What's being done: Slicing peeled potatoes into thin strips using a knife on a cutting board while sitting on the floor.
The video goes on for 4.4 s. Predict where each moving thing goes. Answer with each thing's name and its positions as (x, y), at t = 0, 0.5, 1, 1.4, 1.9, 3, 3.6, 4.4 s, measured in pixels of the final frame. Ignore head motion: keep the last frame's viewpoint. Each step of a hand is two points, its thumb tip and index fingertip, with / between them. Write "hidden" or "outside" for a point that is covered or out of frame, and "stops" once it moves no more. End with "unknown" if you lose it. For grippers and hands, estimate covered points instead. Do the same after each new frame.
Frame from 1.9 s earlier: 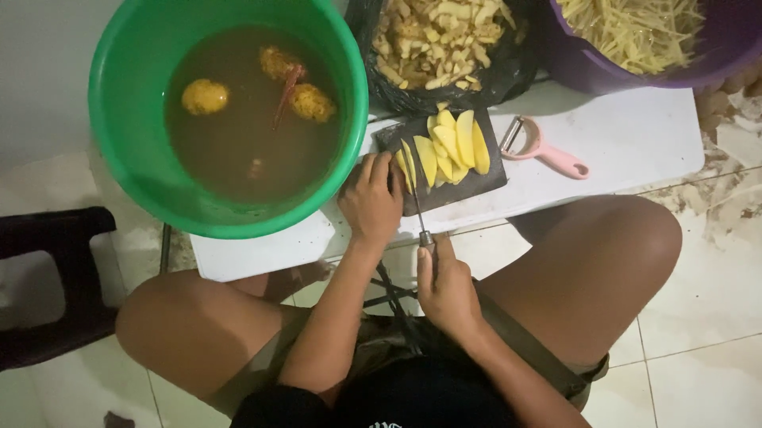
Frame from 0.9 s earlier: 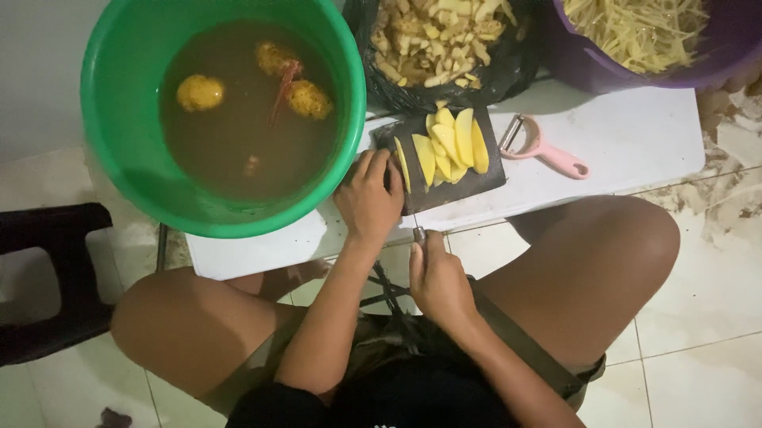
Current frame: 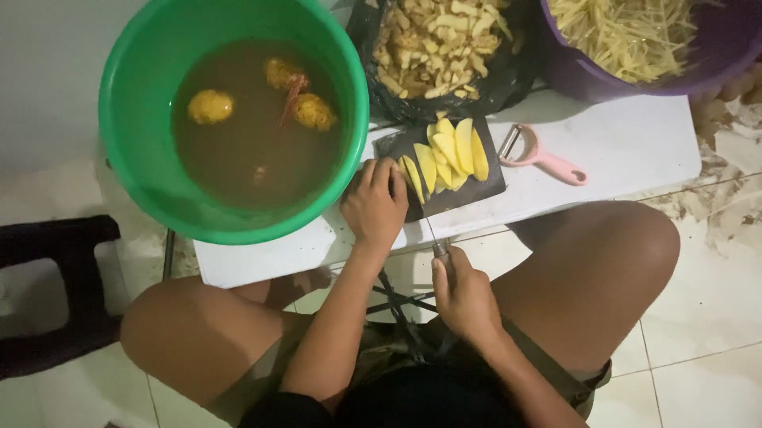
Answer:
kitchen knife: (429, 224) (443, 213) (435, 219) (434, 219) (436, 221) (439, 219) (439, 220) (434, 230)
left hand: (393, 170)/(393, 170) (412, 171)/(405, 163) (407, 175)/(406, 164) (406, 177)/(404, 165) (408, 176)/(406, 163) (410, 182)/(416, 164) (409, 185)/(416, 173) (414, 173)/(410, 157)
right hand: (436, 264)/(441, 254) (446, 253)/(451, 240) (441, 256)/(441, 244) (441, 257)/(443, 244) (447, 260)/(440, 252) (445, 259)/(448, 247) (446, 260)/(438, 253) (439, 267)/(441, 258)

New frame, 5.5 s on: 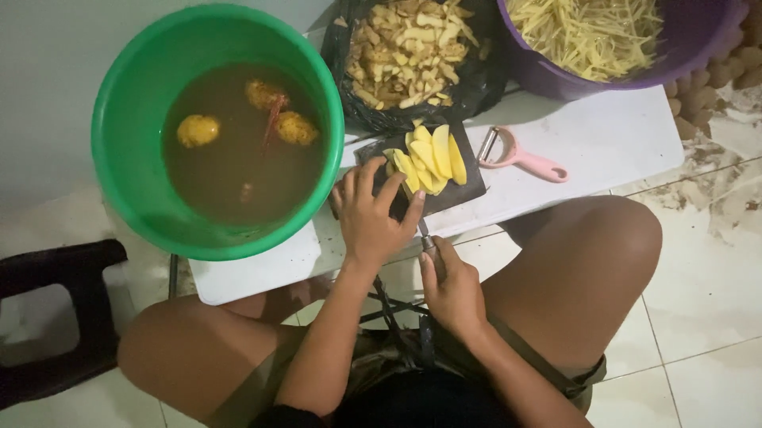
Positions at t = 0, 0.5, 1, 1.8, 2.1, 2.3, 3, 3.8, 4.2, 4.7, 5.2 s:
kitchen knife: (421, 224) (437, 215) (412, 226) (411, 225) (411, 222) (409, 214) (425, 235) (413, 228) stops
left hand: (424, 192)/(406, 178) (390, 179)/(389, 163) (382, 176)/(383, 172) (379, 174)/(379, 173) (377, 174)/(380, 173) (380, 174)/(381, 175) (377, 171)/(381, 174) (378, 177)/(378, 172) (376, 176)/(379, 171) (373, 173)/(379, 171) (385, 180)/(384, 179)
right hand: (425, 258)/(431, 240) (446, 253)/(436, 243) (421, 259)/(420, 251) (416, 257)/(420, 247) (417, 251)/(419, 247) (414, 243)/(418, 240) (435, 272)/(434, 265) (421, 261)/(422, 256) (415, 262)/(421, 253) stops

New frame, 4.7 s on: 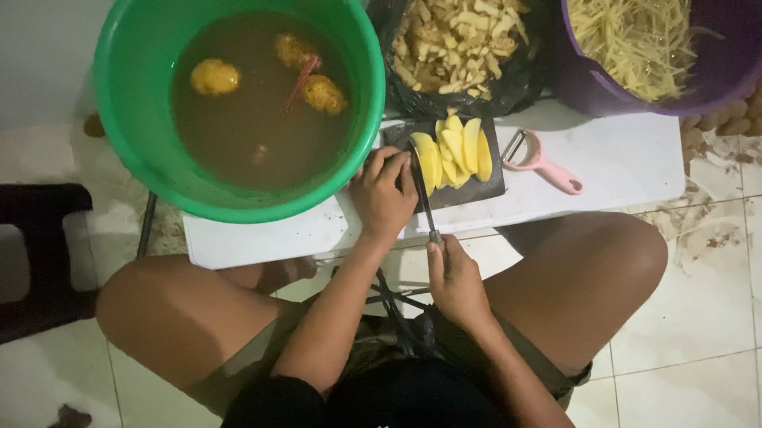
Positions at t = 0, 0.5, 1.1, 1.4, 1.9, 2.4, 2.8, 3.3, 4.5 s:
kitchen knife: (429, 215) (429, 219) (433, 207) (437, 207) (431, 205) (434, 204) (505, 203) (553, 207) (424, 214)
peeled potato piece: (413, 160) (418, 169) (427, 175) (427, 172) (425, 163) (421, 166) hidden hidden hidden
peeled potato piece: (483, 157) (483, 157) (483, 157) (483, 157) (483, 157) (483, 157) (483, 157) (491, 168) (379, 174)
left hand: (406, 158)/(412, 157) (415, 167)/(413, 166) (424, 187)/(420, 169) (426, 185)/(424, 165) (427, 170)/(419, 161) (420, 164)/(411, 157) (473, 169)/(471, 147) (479, 178)/(499, 164) (397, 198)/(389, 163)
right hand: (433, 246)/(430, 245) (431, 250)/(430, 245) (441, 240)/(429, 231) (451, 240)/(428, 234) (441, 241)/(421, 233) (442, 243)/(427, 233) (503, 244)/(486, 223) (549, 249)/(528, 227) (439, 251)/(428, 236)

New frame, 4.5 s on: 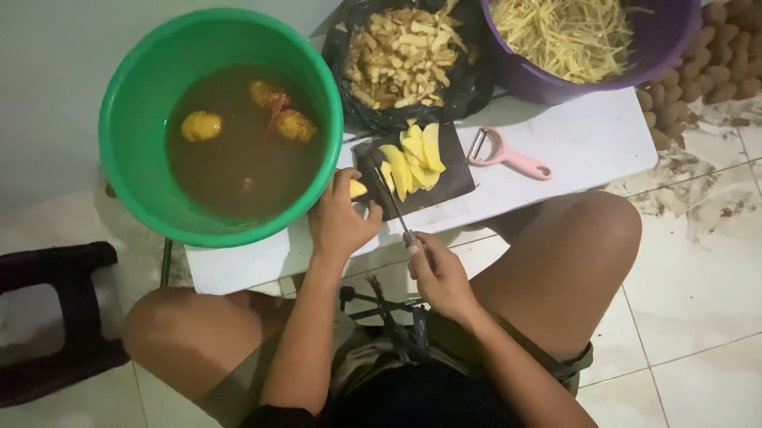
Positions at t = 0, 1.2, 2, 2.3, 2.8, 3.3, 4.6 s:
kitchen knife: (400, 218) (412, 216) (418, 220) (417, 221) (413, 224) (402, 231) (399, 230)
peeled potato piece: (355, 188) (354, 209) (364, 205) (375, 186) (381, 183) stops
pile of potato slices: (412, 159) (421, 164) (431, 163) stops
left hand: (374, 206)/(360, 176) (345, 219)/(349, 183) (370, 216)/(360, 175) (373, 200)/(379, 177) (362, 197)/(379, 184) (375, 185)/(376, 180) (373, 183)/(374, 178)
right hand: (417, 249)/(408, 237) (419, 250)/(418, 237) (432, 253)/(419, 249) (428, 255)/(416, 248) (423, 256)/(418, 247) (411, 264)/(411, 253) (406, 262)/(407, 250)

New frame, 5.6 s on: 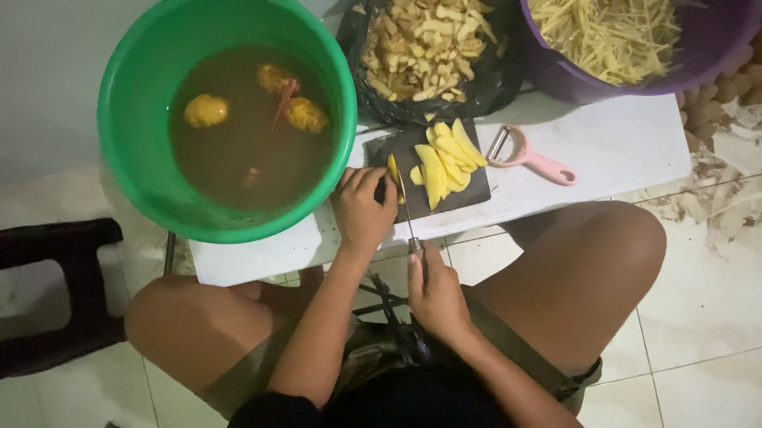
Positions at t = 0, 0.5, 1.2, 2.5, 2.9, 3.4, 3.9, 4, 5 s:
kitchen knife: (410, 222) (409, 221) (410, 219) (411, 227) (410, 225) (407, 215) (428, 220) (431, 213) (447, 223)
left hand: (387, 174)/(388, 173) (386, 173)/(388, 171) (386, 170)/(386, 169) (387, 170)/(388, 169) (385, 171)/(387, 169) (386, 170)/(388, 172) (389, 171)/(391, 172) (389, 172)/(391, 171) (468, 187)/(442, 157)
right hand: (414, 259)/(419, 246) (413, 256)/(414, 245) (411, 255)/(417, 243) (415, 265)/(417, 252) (414, 260)/(416, 248) (409, 247)/(412, 238) (429, 255)/(438, 242) (431, 252)/(440, 234) (447, 254)/(452, 236)

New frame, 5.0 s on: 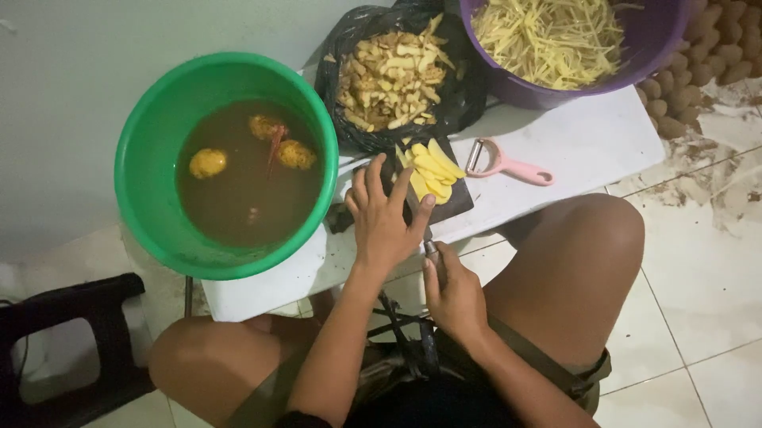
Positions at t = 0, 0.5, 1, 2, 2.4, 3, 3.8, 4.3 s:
kitchen knife: (426, 233) (401, 238) (391, 241) (390, 239) (388, 233) (385, 226) (407, 236) (400, 250)
left hand: (435, 197)/(412, 173) (365, 193)/(365, 197) (363, 195)/(363, 199) (363, 198)/(359, 193) (359, 194)/(361, 194) (362, 196)/(362, 202) (367, 201)/(366, 205) (368, 204)/(367, 205)
right hand: (429, 262)/(434, 245) (409, 271)/(403, 267) (398, 274)/(398, 263) (395, 270)/(398, 263) (391, 261)/(394, 254) (386, 252)/(390, 250) (414, 275)/(412, 272) (410, 289)/(405, 279)

